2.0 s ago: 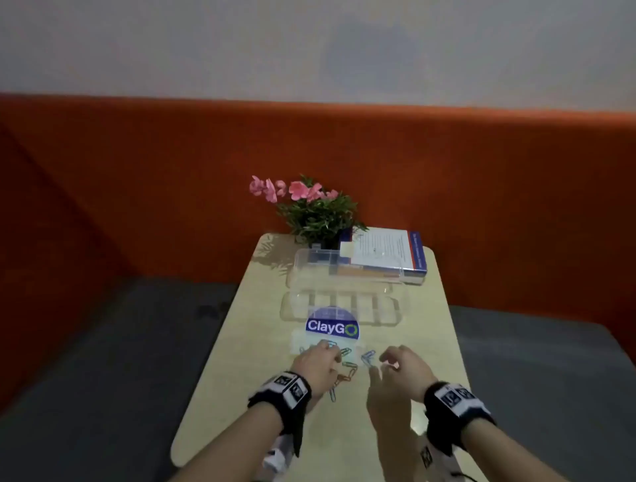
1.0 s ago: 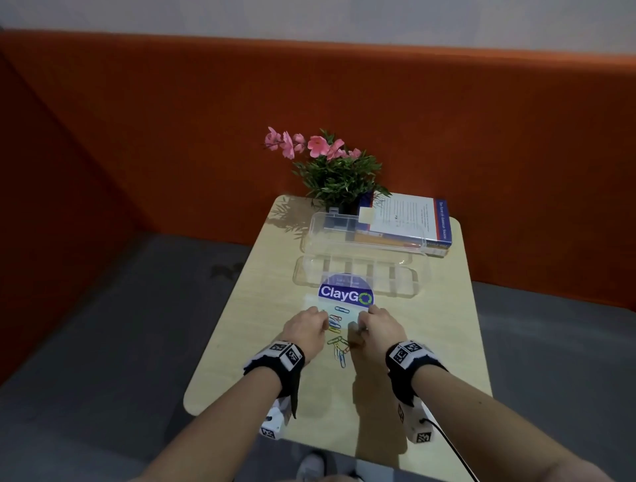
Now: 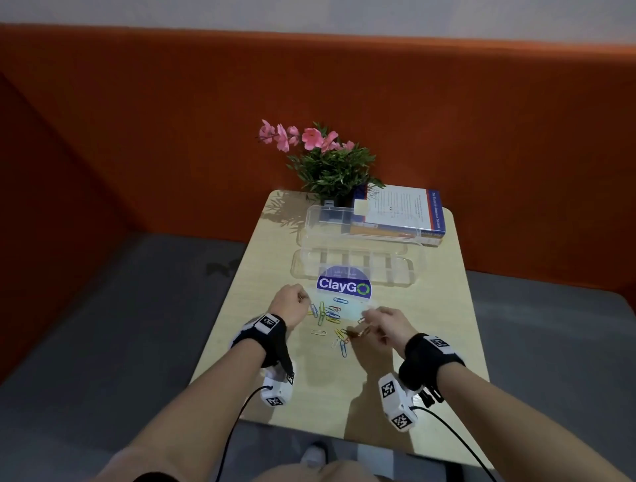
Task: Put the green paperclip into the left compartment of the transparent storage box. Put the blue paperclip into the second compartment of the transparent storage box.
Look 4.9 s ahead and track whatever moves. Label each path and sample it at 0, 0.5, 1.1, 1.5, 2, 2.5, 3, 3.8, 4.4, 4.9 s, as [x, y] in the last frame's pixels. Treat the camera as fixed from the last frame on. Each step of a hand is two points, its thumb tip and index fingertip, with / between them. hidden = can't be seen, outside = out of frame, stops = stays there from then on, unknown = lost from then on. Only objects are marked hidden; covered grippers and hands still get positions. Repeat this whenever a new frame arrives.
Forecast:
green paperclips: [322, 312] [322, 312] [322, 309] [320, 307] [316, 289] [312, 273] [309, 257] stops
left hand: [303, 299]/[309, 304] [309, 312]/[309, 317] [327, 318]/[320, 321] [320, 311]/[314, 318] [303, 256]/[317, 257] [305, 225]/[314, 236] [264, 283]/[277, 290] [313, 311]/[326, 300] [319, 306]/[310, 302] [314, 305]/[316, 305]
right hand: [364, 316]/[367, 322] [355, 337]/[355, 331] [376, 328]/[379, 328] [377, 321]/[380, 320] [390, 322]/[382, 319] [378, 307]/[366, 305] [329, 235]/[325, 234] [356, 314]/[348, 307] [357, 294]/[352, 292] [349, 302]/[352, 298]

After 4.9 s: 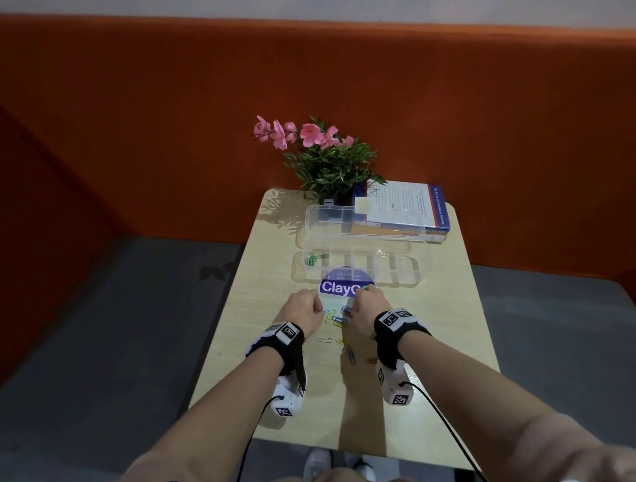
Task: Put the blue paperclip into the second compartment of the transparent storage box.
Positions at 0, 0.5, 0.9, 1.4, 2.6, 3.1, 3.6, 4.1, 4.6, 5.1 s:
blue paperclip: [403, 334] [403, 334] [403, 334] [403, 334] [409, 323] [407, 321] [389, 311] [391, 311] [388, 316] [386, 313]
left hand: [319, 312]/[321, 311] [332, 314]/[339, 312] [333, 314]/[338, 311] [329, 319]/[335, 319] [342, 256]/[340, 254] [351, 253]/[358, 251] [396, 329]/[395, 329] [382, 314]/[380, 313] [379, 311]/[379, 310] [378, 309]/[377, 311]
right hand: [355, 306]/[358, 301] [376, 314]/[370, 303] [355, 348]/[360, 347] [356, 355]/[359, 359] [409, 332]/[416, 333] [415, 332]/[410, 326] [398, 319]/[396, 310] [403, 321]/[394, 314] [400, 323]/[389, 317] [396, 320]/[384, 313]

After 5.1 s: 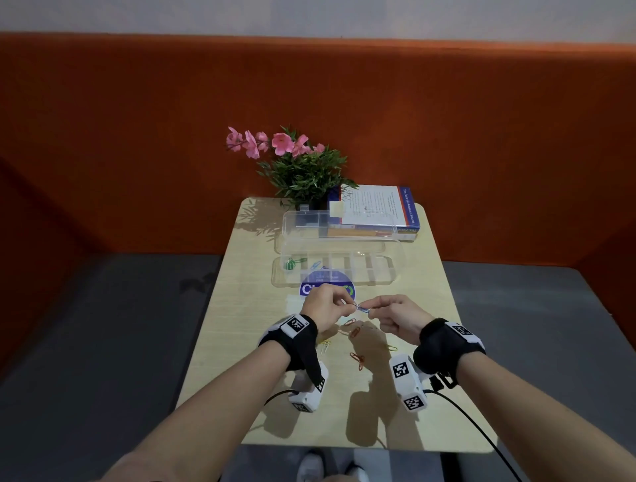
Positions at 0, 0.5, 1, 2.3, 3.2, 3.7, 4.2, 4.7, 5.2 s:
blue paperclip: [363, 309] [362, 301] [361, 297] [356, 303] [357, 299] [368, 305] [314, 263] stops
left hand: [355, 306]/[355, 308] [358, 303]/[355, 304] [355, 306]/[354, 307] [350, 305]/[347, 308] [344, 301]/[342, 303] [325, 302]/[322, 307] [303, 292]/[299, 297] [337, 281]/[335, 282] [337, 284]/[339, 283]
right hand: [373, 316]/[361, 309] [368, 314]/[361, 304] [361, 314]/[355, 302] [362, 311]/[360, 311] [364, 300]/[363, 300] [371, 302]/[364, 309] [334, 241]/[324, 236] [344, 295]/[341, 294] [354, 290]/[350, 286]

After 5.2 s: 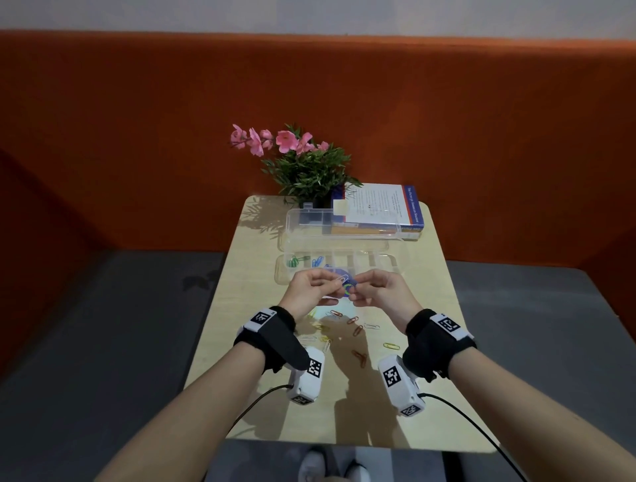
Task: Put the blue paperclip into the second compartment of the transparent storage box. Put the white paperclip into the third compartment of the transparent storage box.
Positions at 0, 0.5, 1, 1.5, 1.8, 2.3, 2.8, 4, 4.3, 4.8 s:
left hand: [340, 282]/[342, 280] [340, 285]/[344, 283] [323, 304]/[326, 296] [327, 268]/[330, 264] [303, 315]/[305, 313] [317, 307]/[321, 303] [326, 316]/[331, 310] [321, 312]/[325, 314] [310, 318]/[312, 311] [306, 335]/[308, 332]
right hand: [357, 288]/[353, 284] [356, 282]/[354, 281] [369, 306]/[367, 305] [380, 306]/[382, 302] [345, 260]/[343, 258] [367, 317]/[367, 317] [373, 322]/[375, 324] [335, 326]/[343, 340] [333, 341]/[333, 343] [345, 326]/[346, 330]

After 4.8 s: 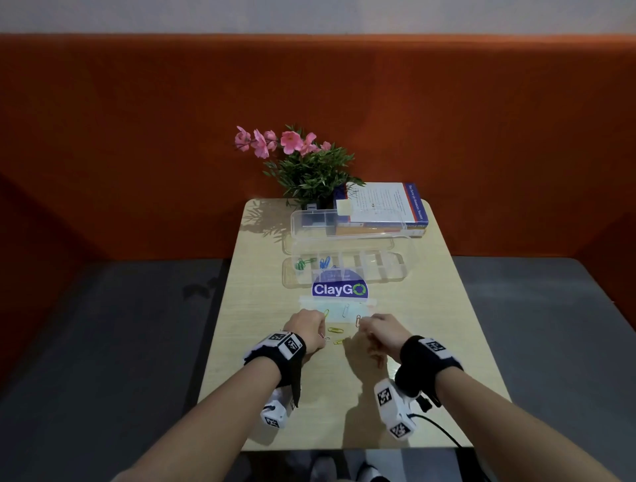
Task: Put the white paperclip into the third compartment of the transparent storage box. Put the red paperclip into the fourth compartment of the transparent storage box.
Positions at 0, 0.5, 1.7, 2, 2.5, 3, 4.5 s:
white paperclip: [324, 338] hidden hidden hidden hidden hidden [348, 260]
red paperclip: [372, 330] [372, 330] [372, 330] [372, 330] [372, 330] [372, 330] [413, 321]
left hand: [320, 339]/[322, 335] [348, 311]/[348, 300] [329, 311]/[333, 306] [336, 310]/[344, 309] [358, 260]/[363, 250] [345, 253]/[354, 255] [356, 349]/[364, 353]
right hand: [360, 327]/[362, 331] [396, 326]/[399, 323] [403, 305]/[393, 295] [416, 339]/[410, 331] [412, 328]/[404, 320] [372, 323]/[370, 313] [411, 331]/[412, 328]

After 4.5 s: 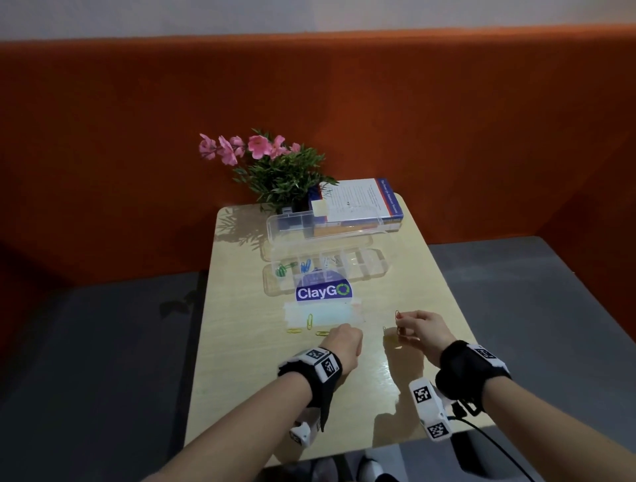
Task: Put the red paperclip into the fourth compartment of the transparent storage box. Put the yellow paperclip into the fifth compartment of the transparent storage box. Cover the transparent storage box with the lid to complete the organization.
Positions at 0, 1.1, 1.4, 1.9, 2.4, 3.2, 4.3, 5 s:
red paperclip: [399, 316] [356, 257] stops
yellow paperclip: hidden hidden [392, 339] [324, 328] hidden hidden [374, 253] [374, 253]
yellow paperclip: [323, 333] hidden hidden [321, 334] [342, 301] [374, 252] stops
left hand: [346, 350]/[354, 353] [351, 240]/[364, 239] [352, 251]/[357, 250] [299, 334]/[291, 321] [302, 328]/[304, 322] [307, 326]/[312, 319] [309, 261]/[317, 259] [273, 246]/[268, 243]
right hand: [398, 325]/[398, 322] [403, 293]/[391, 287] [395, 347]/[398, 341] [331, 347]/[326, 328] [331, 340]/[334, 344] [395, 251]/[393, 242] [341, 344]/[343, 343] [382, 247]/[381, 249]

